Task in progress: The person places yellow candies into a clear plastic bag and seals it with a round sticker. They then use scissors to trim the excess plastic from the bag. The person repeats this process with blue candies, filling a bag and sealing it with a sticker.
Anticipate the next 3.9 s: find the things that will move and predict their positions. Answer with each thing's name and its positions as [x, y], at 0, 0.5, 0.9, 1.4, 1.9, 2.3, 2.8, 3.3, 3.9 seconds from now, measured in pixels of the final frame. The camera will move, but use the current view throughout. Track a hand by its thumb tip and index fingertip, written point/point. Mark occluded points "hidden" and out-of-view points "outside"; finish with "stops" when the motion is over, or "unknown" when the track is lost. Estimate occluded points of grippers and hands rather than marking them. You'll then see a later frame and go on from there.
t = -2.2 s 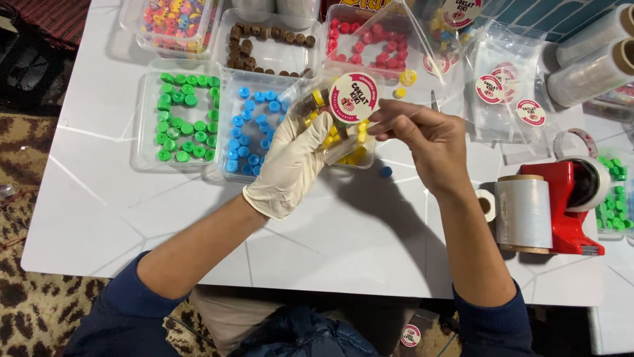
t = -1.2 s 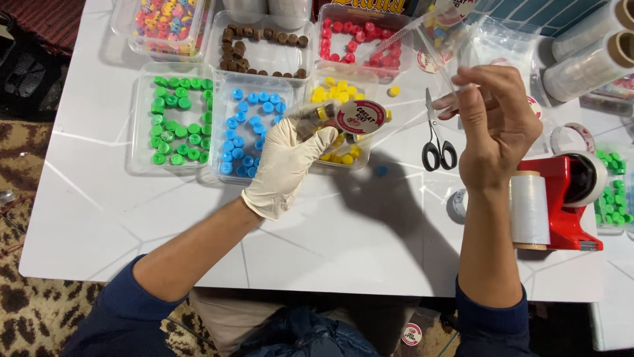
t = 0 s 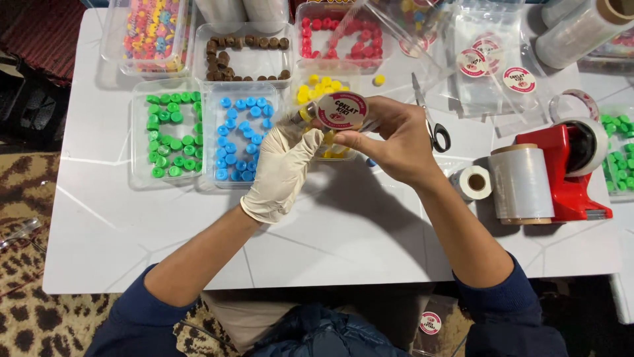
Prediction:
clear plastic candy bag with round sticker: [359, 84] [397, 73] [392, 73] [400, 60] [352, 85] [349, 87] [351, 86] [364, 86] [359, 81]
left hand: [325, 134]/[317, 102] [356, 182]/[361, 158] [355, 183]/[361, 156] [354, 182]/[362, 157] [345, 140]/[326, 113] [346, 139]/[332, 122] [352, 140]/[338, 120] [348, 144]/[336, 120] [341, 139]/[332, 124]
right hand: [334, 143]/[340, 108] [386, 101]/[403, 88] [382, 104]/[397, 92] [384, 90]/[398, 87] [333, 132]/[336, 116] [342, 130]/[351, 118] [343, 131]/[349, 117] [334, 142]/[343, 118] [349, 128]/[357, 107]

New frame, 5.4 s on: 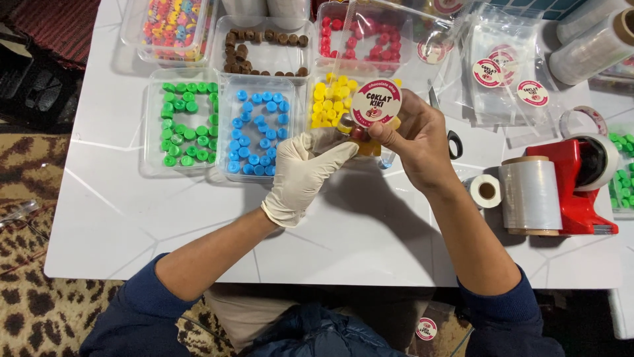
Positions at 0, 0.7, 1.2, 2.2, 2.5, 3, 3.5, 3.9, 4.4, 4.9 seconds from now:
clear plastic candy bag with round sticker: [377, 87] [371, 106] [376, 107] [368, 101] [361, 96] [363, 100] [377, 107] [374, 102] [370, 102] [362, 98]
left hand: [371, 147]/[361, 128] [370, 147]/[361, 129] [374, 150]/[365, 128] [358, 152]/[359, 131] [356, 145]/[355, 123] [357, 146]/[359, 123] [362, 159]/[363, 125] [358, 155]/[363, 128] [360, 153]/[360, 127] [354, 144]/[353, 117]
right hand: [358, 127]/[366, 108] [371, 121]/[369, 125] [350, 137]/[368, 113] [349, 131]/[405, 63] [348, 132]/[396, 64] [364, 114]/[397, 66] [384, 97]/[447, 56] [351, 121]/[412, 61] [393, 97]/[403, 70] [359, 120]/[393, 70]

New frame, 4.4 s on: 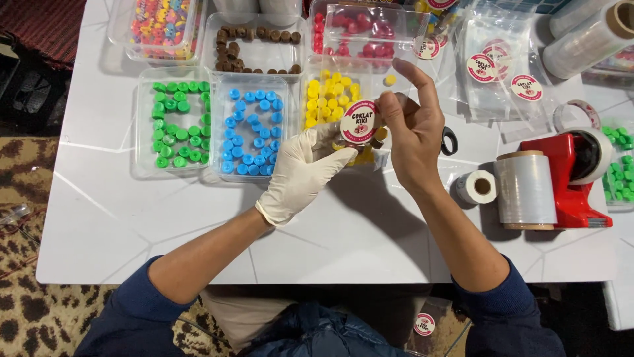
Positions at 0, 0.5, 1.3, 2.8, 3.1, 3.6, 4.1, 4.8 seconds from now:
clear plastic candy bag with round sticker: [364, 99] [356, 95] [356, 98] [370, 105] [359, 101] [381, 80] [374, 87] [352, 96]
left hand: [354, 150]/[354, 124] [348, 141]/[347, 115] [348, 143]/[349, 119] [357, 151]/[361, 124] [351, 146]/[351, 119] [343, 142]/[325, 93] [321, 120]/[333, 97] [298, 105]/[297, 79]
right hand: [387, 94]/[397, 66] [353, 118]/[386, 66] [355, 114]/[373, 76] [356, 111]/[430, 48] [357, 111]/[428, 47] [398, 88]/[401, 85] [430, 67]/[445, 46] [392, 91]/[417, 78]

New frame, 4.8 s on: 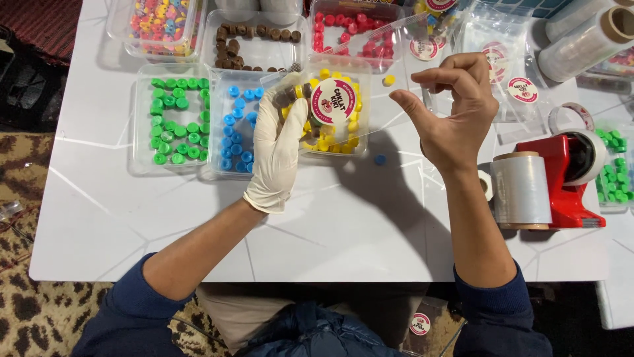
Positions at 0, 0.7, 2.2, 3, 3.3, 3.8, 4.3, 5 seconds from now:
clear plastic candy bag with round sticker: [353, 94] [357, 97] [375, 134] [369, 122] [364, 118] [365, 122] [380, 128] [381, 126]
small yellow-capped candy: [388, 79] [388, 79] [388, 79] [450, 61] [453, 78] [440, 96] [427, 99] hidden
left hand: [299, 103]/[298, 77] [299, 103]/[307, 79] [310, 119]/[331, 110] [298, 118]/[325, 105] [294, 116]/[325, 100] [296, 119]/[329, 108] [313, 127]/[347, 118] [315, 127]/[346, 120]
right hand: [392, 90]/[417, 77] [413, 82]/[417, 86] [389, 92]/[386, 64] [446, 68]/[450, 48] [445, 87]/[456, 64] [434, 108]/[445, 86] [429, 109]/[435, 90] [435, 100]/[435, 89]

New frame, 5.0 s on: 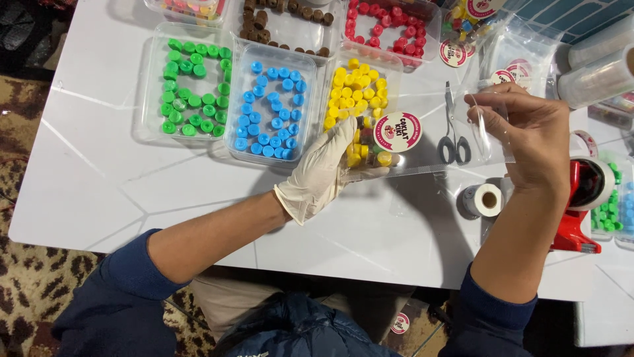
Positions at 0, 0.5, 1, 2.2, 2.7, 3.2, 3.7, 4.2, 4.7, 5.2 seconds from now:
clear plastic candy bag with round sticker: [414, 129] [416, 115] [451, 113] [410, 93] [409, 91] [424, 109] [426, 111] [409, 109] [411, 115] [413, 120]
left hand: [351, 120]/[379, 117] [349, 121]/[382, 118] [385, 167]/[396, 144] [378, 135]/[370, 124] [382, 133]/[375, 112] [382, 148]/[383, 117] [387, 154]/[380, 101] [350, 116]/[362, 98] [347, 111]/[362, 99] [360, 121]/[366, 106]
right hand: [472, 110]/[474, 98] [500, 91]/[496, 73] [501, 102]/[513, 37] [391, 145]/[405, 108] [388, 148]/[400, 108] [495, 72]/[514, 58] [487, 71]/[511, 52] [498, 79]/[496, 87] [492, 90]/[492, 99] [499, 91]/[503, 109]

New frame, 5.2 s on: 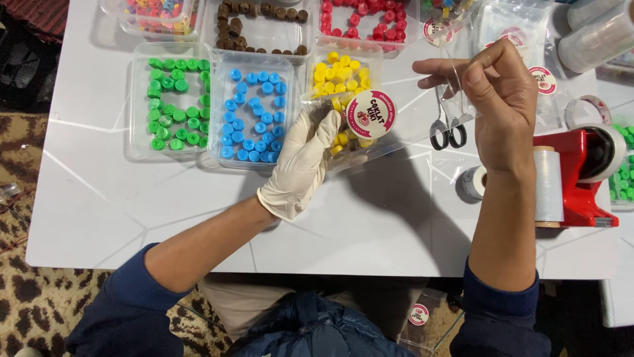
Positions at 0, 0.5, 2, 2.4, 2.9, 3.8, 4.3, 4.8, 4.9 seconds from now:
clear plastic candy bag with round sticker: [386, 107] [377, 94] [382, 98] [381, 99] [358, 74] [441, 39] [432, 54] [444, 49] [455, 37]
small blue-capped candy: [388, 151] [388, 151] [464, 55] [456, 60] hidden hidden hidden hidden hidden
left hand: [335, 115]/[342, 98] [318, 108]/[331, 93] [323, 106]/[333, 89] [324, 108]/[335, 91] [314, 106]/[327, 82] [358, 172]/[374, 163] unknown
right hand: [467, 66]/[476, 85] [454, 57]/[450, 86] [465, 54]/[471, 44] [461, 55]/[466, 47] [424, 84]/[395, 81] [428, 61]/[438, 73] [416, 74]/[432, 73] [431, 70]/[439, 67] [436, 65]/[443, 61]

